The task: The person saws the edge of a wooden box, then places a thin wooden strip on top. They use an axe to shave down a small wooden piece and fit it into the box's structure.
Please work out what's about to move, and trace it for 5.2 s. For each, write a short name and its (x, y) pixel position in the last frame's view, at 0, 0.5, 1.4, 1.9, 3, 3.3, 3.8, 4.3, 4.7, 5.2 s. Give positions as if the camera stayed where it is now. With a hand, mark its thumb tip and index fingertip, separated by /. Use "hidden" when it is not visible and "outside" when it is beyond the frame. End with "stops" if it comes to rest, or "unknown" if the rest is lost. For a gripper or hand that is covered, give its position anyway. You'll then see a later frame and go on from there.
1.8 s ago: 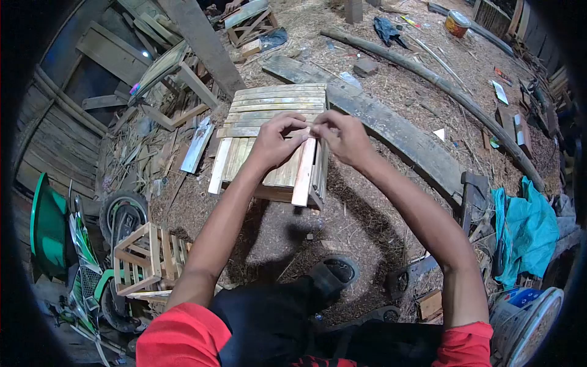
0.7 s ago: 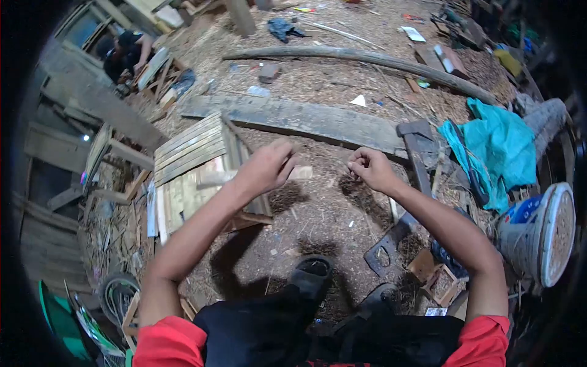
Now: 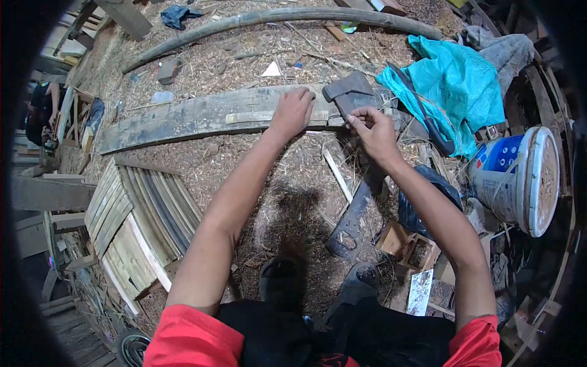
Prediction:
axe with dark metal head: (349, 102) (349, 102) (349, 102) (349, 102) (350, 91) (334, 88) (333, 85) (334, 93) (338, 88) (330, 99)
left hand: (312, 102)/(313, 96) (307, 120)/(306, 110) (306, 120)/(305, 110) (316, 120)/(315, 112) (318, 116)/(312, 115) (316, 118)/(312, 116) stops
right hand: (350, 118)/(351, 118) (325, 111)/(327, 107) (322, 113)/(324, 108) (321, 113)/(323, 108) (339, 118)/(351, 102) (335, 114)/(341, 105) (335, 114)/(334, 96) (338, 121)/(337, 100) (339, 116)/(339, 92) (341, 127)/(336, 110)

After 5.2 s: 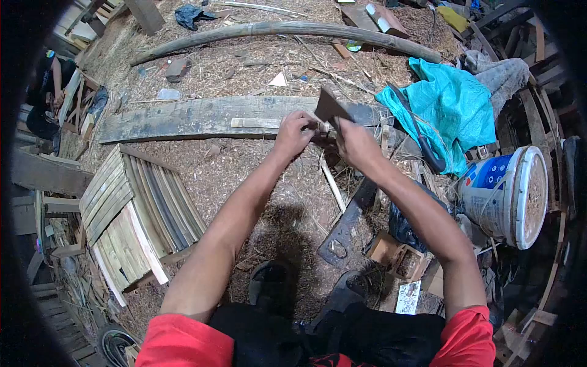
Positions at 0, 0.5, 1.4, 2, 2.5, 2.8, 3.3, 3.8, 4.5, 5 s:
axe with dark metal head: (332, 113) (330, 117) (333, 112) (339, 113) (344, 106) (352, 114) (345, 116) (344, 111) (329, 116) (339, 111)
left hand: (315, 131)/(312, 124) (311, 131)/(309, 123) (312, 131)/(310, 125) (310, 130)/(312, 123) (313, 129)/(314, 121) (317, 127)/(316, 124) (319, 128)/(317, 123) (318, 142)/(317, 120) (317, 149)/(315, 126) (320, 148)/(315, 123)
right hand: (341, 139)/(338, 123) (343, 144)/(338, 129) (345, 140)/(341, 125) (341, 135)/(337, 121) (345, 132)/(346, 119) (346, 139)/(352, 129) (339, 142)/(344, 133) (342, 136)/(347, 125) (340, 144)/(336, 128) (342, 138)/(340, 121)

